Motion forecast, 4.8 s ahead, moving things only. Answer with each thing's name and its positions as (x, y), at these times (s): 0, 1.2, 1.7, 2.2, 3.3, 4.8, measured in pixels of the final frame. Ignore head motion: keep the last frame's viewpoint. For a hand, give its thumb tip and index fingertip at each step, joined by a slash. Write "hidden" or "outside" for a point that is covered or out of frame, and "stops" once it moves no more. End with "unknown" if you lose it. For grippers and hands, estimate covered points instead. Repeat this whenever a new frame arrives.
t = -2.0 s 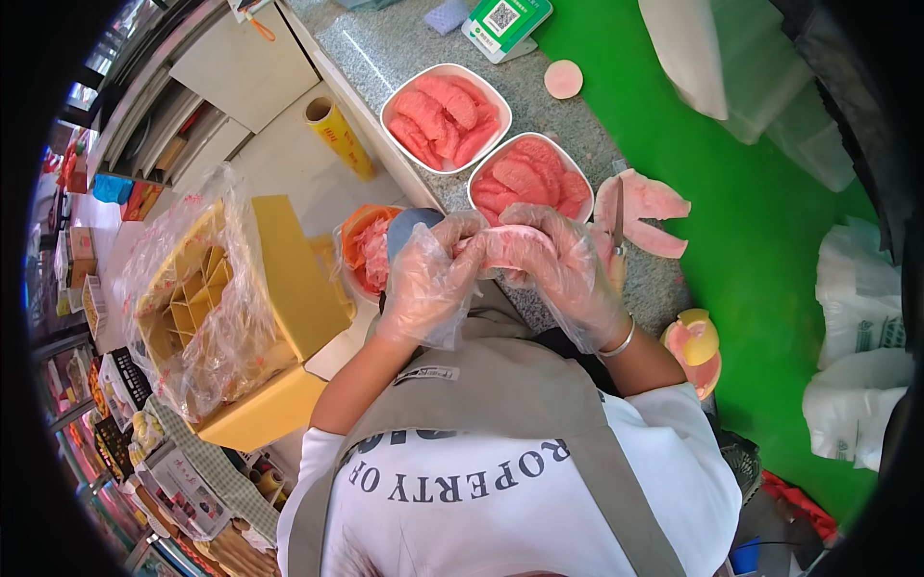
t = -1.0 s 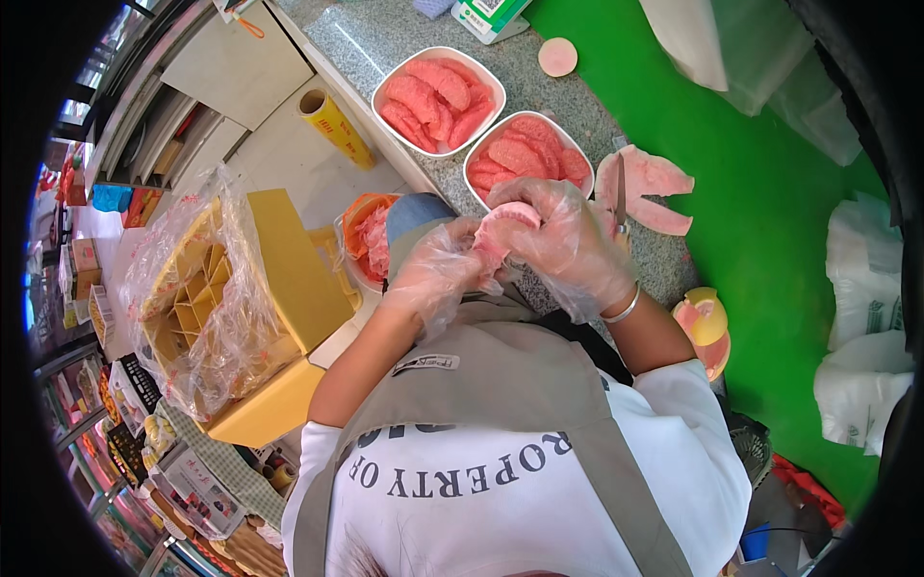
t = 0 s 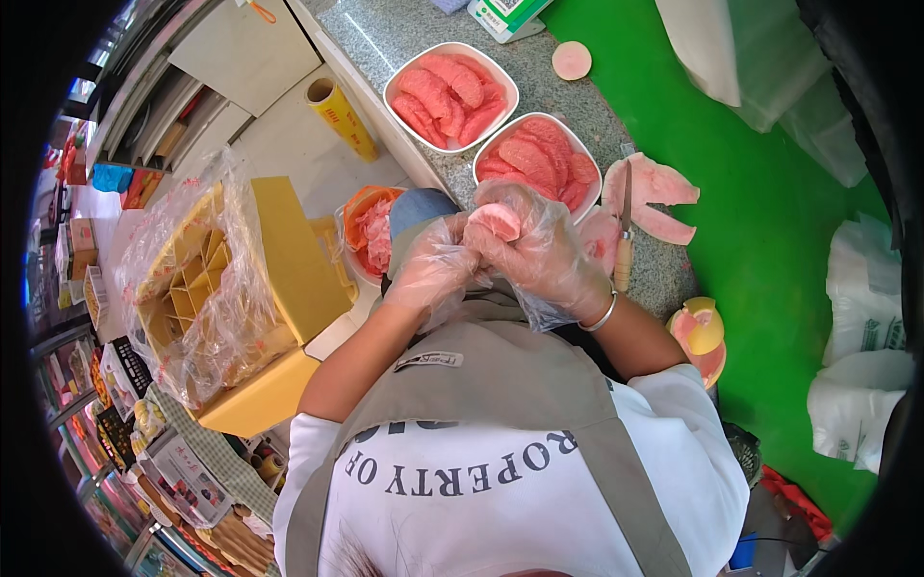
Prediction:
pink pomelo segment: (492, 224) (491, 228) (489, 239) (497, 217) (491, 216) (521, 213)
left hand: (490, 231)/(497, 225) (488, 250)/(494, 249) (478, 274)/(488, 267) (484, 243)/(488, 237) (488, 246)/(484, 251) (483, 246)/(496, 257)
right hand: (474, 232)/(482, 201) (473, 235)/(480, 209) (477, 230)/(476, 216) (479, 214)/(485, 191) (468, 222)/(486, 203) (498, 216)/(497, 228)

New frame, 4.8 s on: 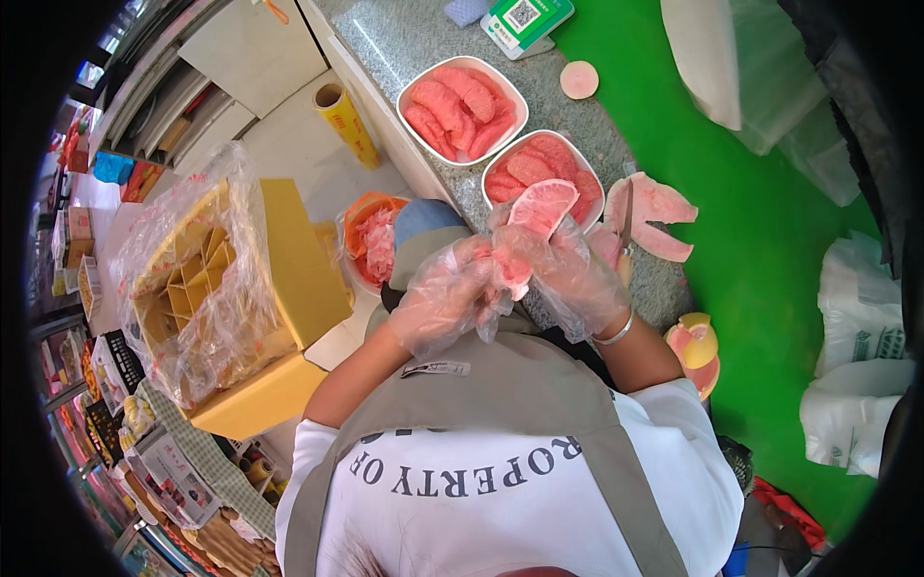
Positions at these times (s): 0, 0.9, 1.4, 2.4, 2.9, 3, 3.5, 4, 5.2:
pink pomelo segment: (531, 226) (559, 213) (576, 203) (483, 211) (436, 216) (416, 211) (366, 206) (339, 233) (389, 242)
knife with wooden handle: (627, 232) (627, 232) (627, 232) (627, 232) (627, 232) (627, 232) (627, 232) (627, 232) (482, 272)
small bit of pomelo pulp: hidden (463, 243) (416, 211) hidden hidden hidden hidden hidden hidden
left hand: (493, 257)/(503, 269) (489, 244)/(490, 250) (376, 182)/(423, 180) unknown
right hand: (512, 228)/(509, 240) (531, 217)/(524, 205) (549, 211)/(544, 191) (552, 198)/(550, 172) (416, 218)/(416, 229) (396, 223)/(400, 219) (374, 237)/(378, 211) (461, 219)/(437, 204) (496, 285)/(496, 248)

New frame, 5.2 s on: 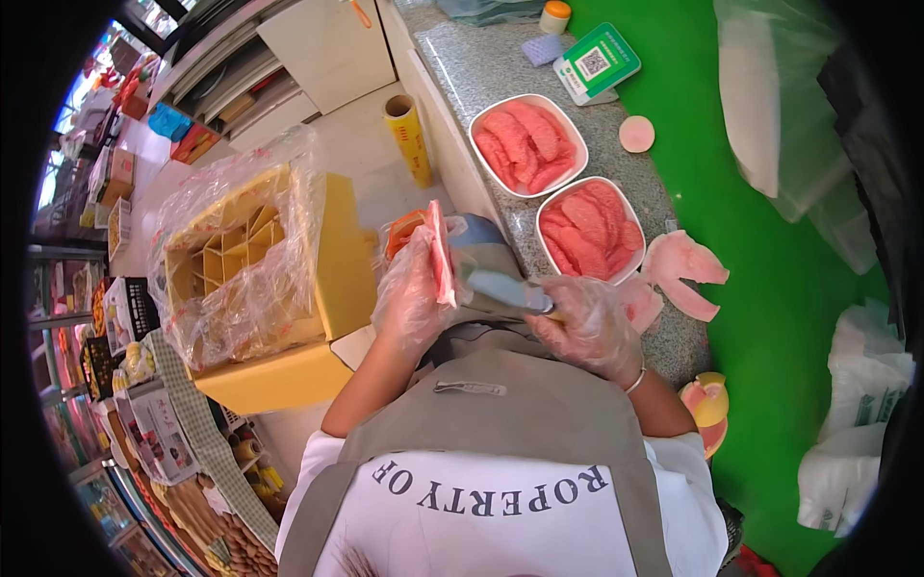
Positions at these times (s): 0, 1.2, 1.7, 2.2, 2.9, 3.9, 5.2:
pink pomelo segment: (440, 255) (439, 268) (442, 285) (449, 301) (443, 305) (452, 310) (448, 311)
knife with wooden handle: (525, 297) (504, 278) (490, 250) (484, 251) (475, 261) (462, 262) (457, 266)
left hand: (416, 229)/(448, 226) (412, 241)/(443, 233) (422, 242)/(454, 239) (439, 251)/(458, 249) (439, 262)/(463, 260) (452, 262)/(474, 259) (450, 256)/(486, 256)
right hand: (535, 313)/(541, 278) (488, 297)/(494, 274) (502, 275)/(492, 286) (505, 282)/(508, 301) (504, 296)/(509, 312) (491, 299)/(496, 313) (492, 308)/(496, 317)

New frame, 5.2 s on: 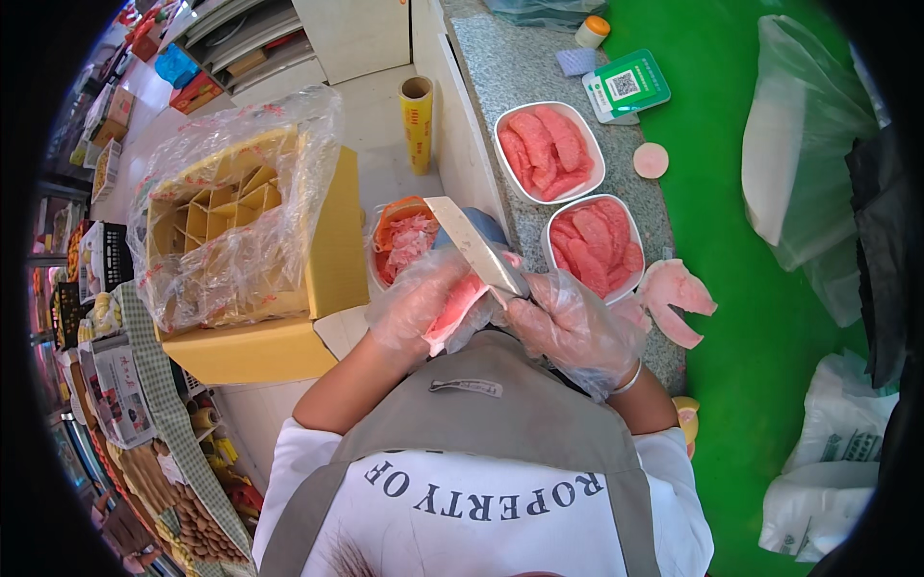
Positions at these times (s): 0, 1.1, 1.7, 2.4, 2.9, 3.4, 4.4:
pink pomelo segment: (456, 306) (456, 266) (454, 260) (458, 272) (468, 283) (462, 286) (448, 281)
knife with wooden handle: (488, 263) (474, 333) (648, 312) (657, 321) stops
left hand: (469, 250)/(502, 256) (457, 217)/(487, 226) (445, 212)/(475, 212) (449, 231)/(461, 218) (465, 243)/(479, 240) (464, 246)/(480, 238) (413, 242)/(454, 239)
right hand: (508, 310)/(506, 318) (496, 367)/(516, 362) (641, 331)/(664, 316) (469, 282)/(466, 281) (475, 284)/(466, 279) (475, 282)/(484, 288) (476, 274)/(487, 262)

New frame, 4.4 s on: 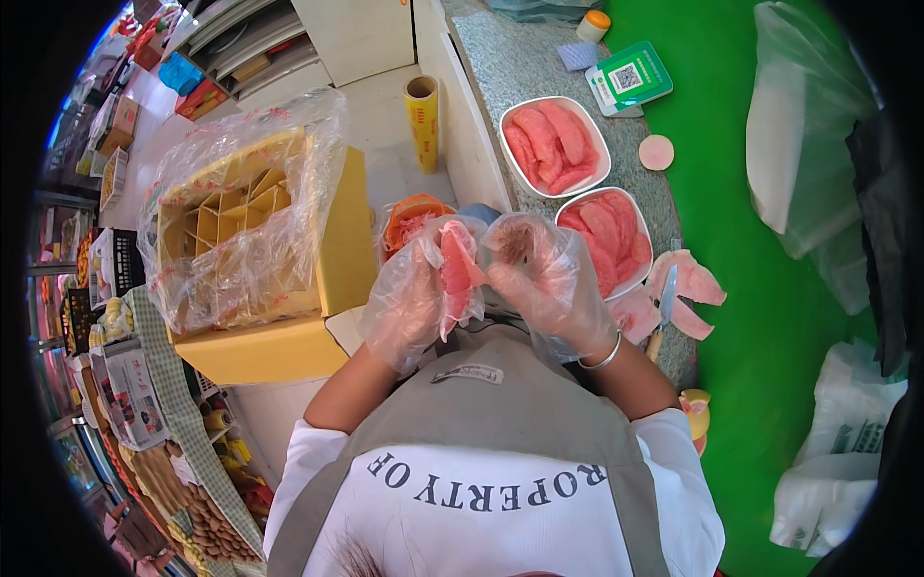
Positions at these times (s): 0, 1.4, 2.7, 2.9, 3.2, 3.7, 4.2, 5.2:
pink pomelo segment: (456, 274) (442, 276) (398, 217) (411, 219) (441, 230) (441, 266) (449, 259) (452, 258)
left hand: (422, 237)/(463, 233) (416, 244)/(442, 234) (345, 220)/(386, 169) (368, 233)/(401, 181) (354, 219)/(427, 206) (407, 227)/(453, 216) (434, 229)/(462, 210) (442, 223)/(468, 213)
right hand: (484, 267)/(495, 255) (489, 240)/(493, 244) (456, 265)/(462, 236) (447, 254)/(451, 226) (480, 236)/(478, 222) (485, 266)/(477, 247) (481, 251)/(478, 234) (491, 247)/(481, 230)

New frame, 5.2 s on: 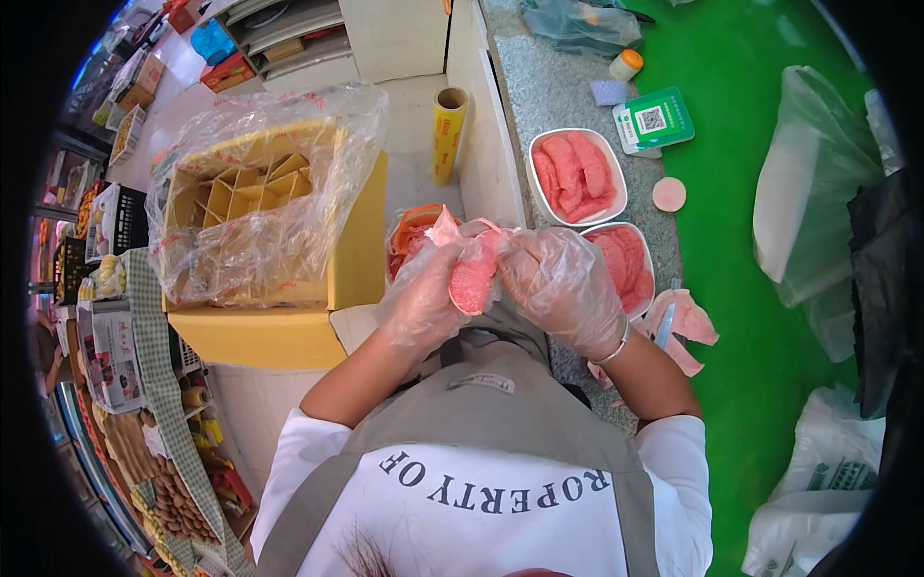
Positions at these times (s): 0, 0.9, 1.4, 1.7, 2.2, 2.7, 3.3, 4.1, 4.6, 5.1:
pink pomelo segment: (474, 271) (491, 276) (488, 273) (488, 277) (492, 286) (482, 262) (490, 267) (500, 270) (490, 286) (482, 289)
left hand: (470, 236)/(493, 230) (488, 253)/(510, 232) (481, 250)/(507, 227) (485, 261)/(507, 231) (510, 280)/(515, 259) (483, 245)/(488, 219) (488, 224)/(506, 226) (523, 237)/(523, 252) (513, 240)/(517, 254) (477, 233)/(501, 233)
right hand: (512, 266)/(507, 248) (519, 241)/(522, 235) (522, 251)/(534, 217) (516, 249)/(526, 229) (519, 235)/(524, 221) (541, 225)/(528, 216) (504, 265)/(501, 264) (519, 267)/(537, 269) (514, 279)/(525, 272) (508, 268)/(518, 258)

